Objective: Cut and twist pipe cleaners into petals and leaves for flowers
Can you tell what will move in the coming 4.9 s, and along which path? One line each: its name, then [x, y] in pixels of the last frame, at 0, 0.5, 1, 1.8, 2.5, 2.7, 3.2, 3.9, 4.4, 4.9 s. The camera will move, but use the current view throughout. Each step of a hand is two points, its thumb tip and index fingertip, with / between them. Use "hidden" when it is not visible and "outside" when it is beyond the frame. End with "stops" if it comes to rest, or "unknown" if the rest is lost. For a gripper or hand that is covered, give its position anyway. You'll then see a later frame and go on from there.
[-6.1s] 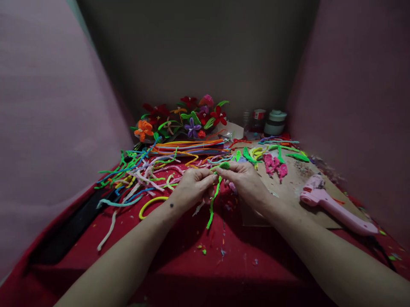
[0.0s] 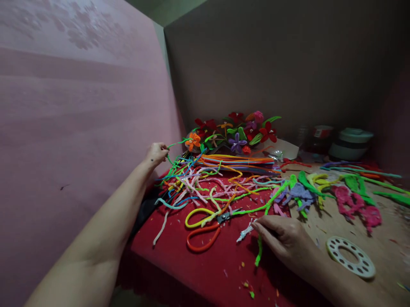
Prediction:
long green pipe cleaner: hidden [168, 146] [180, 148] [210, 151] [269, 199] [265, 191] [269, 181] [257, 175] [257, 192] [263, 187]
right hand: [257, 226]/[267, 242] [257, 226]/[265, 241] [257, 224]/[267, 240] [256, 224]/[268, 240] [264, 205]/[260, 211] [281, 190]/[273, 189] [315, 170]/[312, 177] [318, 174]/[323, 171] [315, 175]/[312, 178] [325, 172]/[323, 178]

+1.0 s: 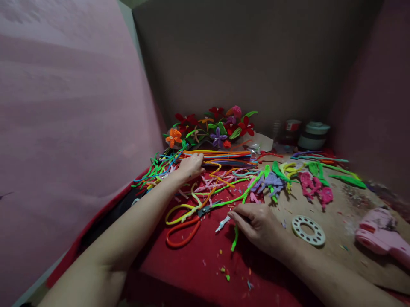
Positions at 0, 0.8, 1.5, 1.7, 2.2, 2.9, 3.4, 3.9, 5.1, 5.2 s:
long green pipe cleaner: [157, 145] [187, 147] [242, 190] [240, 182] [244, 173] [233, 169] [233, 185] [238, 179] [242, 197] [240, 201]
left hand: [203, 170]/[205, 161] [190, 144]/[187, 144] [251, 192]/[255, 188] [235, 184]/[236, 183] [219, 179]/[215, 184] [200, 160]/[197, 160] [196, 158]/[194, 164] [213, 163]/[218, 164] [220, 168]/[229, 171] [225, 170]/[232, 171]
right hand: [233, 215]/[242, 229] [232, 215]/[243, 228] [238, 196]/[235, 202] [253, 180]/[247, 180] [281, 160]/[279, 166] [285, 164]/[288, 160] [282, 164]/[278, 168] [290, 162]/[287, 167] [246, 190]/[241, 186] [242, 195]/[235, 190]

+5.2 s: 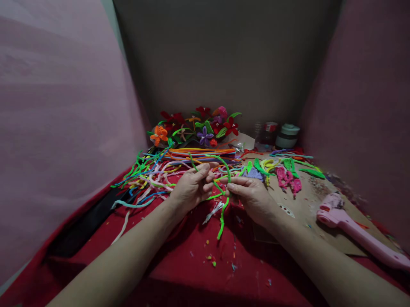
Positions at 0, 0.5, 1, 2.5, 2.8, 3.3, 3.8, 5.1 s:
long green pipe cleaner: [225, 193] [216, 191] [211, 186] [219, 182] [219, 183] [217, 181] [219, 185] [225, 189]
left hand: [211, 165]/[218, 166] [214, 168]/[217, 177] [207, 161]/[209, 175] [221, 177]/[218, 181] [225, 180]/[222, 182] [225, 182]/[221, 186] [222, 176]/[214, 182] [222, 193]/[220, 195]
right hand: [227, 187]/[221, 183] [220, 198]/[229, 211] [215, 197]/[221, 208] [220, 194]/[217, 194] [220, 193]/[222, 205] [221, 191]/[221, 195] [221, 195]/[221, 198] [224, 195]/[229, 202]

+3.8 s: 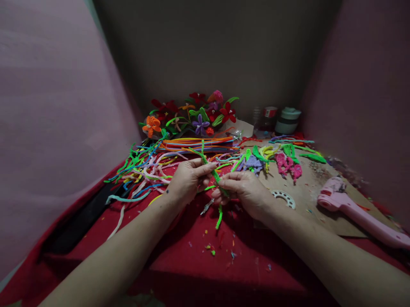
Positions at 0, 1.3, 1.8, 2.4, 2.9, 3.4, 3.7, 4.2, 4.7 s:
left hand: [218, 165]/[211, 171] [219, 183]/[217, 185] unknown
right hand: [218, 184]/[218, 188] [221, 185]/[226, 191] [222, 187]/[227, 197] [223, 183]/[223, 191] [222, 183]/[226, 192] [221, 179]/[222, 188] [219, 181]/[222, 188] [223, 175]/[222, 182] [220, 181]/[227, 188]

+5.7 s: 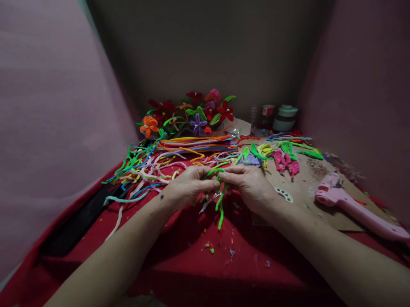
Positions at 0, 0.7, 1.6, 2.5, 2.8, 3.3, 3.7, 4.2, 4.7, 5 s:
long green pipe cleaner: [217, 173] [222, 168] [222, 172] [223, 174] [222, 173] [223, 172] [226, 172] [226, 170] [224, 169] [218, 165]
left hand: [224, 185]/[220, 190] [217, 179]/[212, 182] [224, 182]/[216, 185] [228, 183]/[218, 180] [229, 184]/[217, 182] [231, 185]/[221, 174] [224, 192]/[221, 181] [228, 179]/[221, 186] [225, 180]/[220, 183] [217, 173]/[214, 177]
right hand: [219, 175]/[218, 177] [227, 169]/[230, 174] [224, 174]/[225, 179] [223, 174]/[227, 179] [222, 173]/[224, 178] [223, 171]/[226, 173] [225, 170]/[230, 172] [226, 170]/[230, 173] [226, 167]/[227, 171] [219, 181]/[225, 187]

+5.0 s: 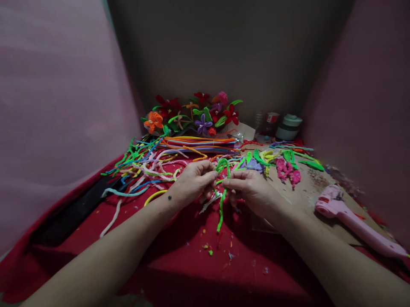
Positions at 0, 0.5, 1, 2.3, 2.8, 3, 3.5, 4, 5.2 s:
long green pipe cleaner: [223, 167] [225, 169] [225, 168] [230, 173] [229, 177] [230, 176] [230, 178] [229, 179] [220, 181]
left hand: [221, 174]/[217, 179] [222, 182]/[224, 183] [225, 180]/[227, 177] [225, 182]/[227, 184] [225, 183]/[222, 190] [219, 177]/[220, 178] [229, 188]/[227, 188] [228, 190]/[222, 196] [218, 174]/[218, 177]
right hand: [223, 182]/[229, 190] [230, 171]/[233, 178] [225, 176]/[230, 187] [227, 174]/[227, 173] [227, 174]/[231, 178] [227, 173]/[231, 175] [228, 173]/[235, 177] [231, 173]/[239, 177] [220, 181]/[220, 196]

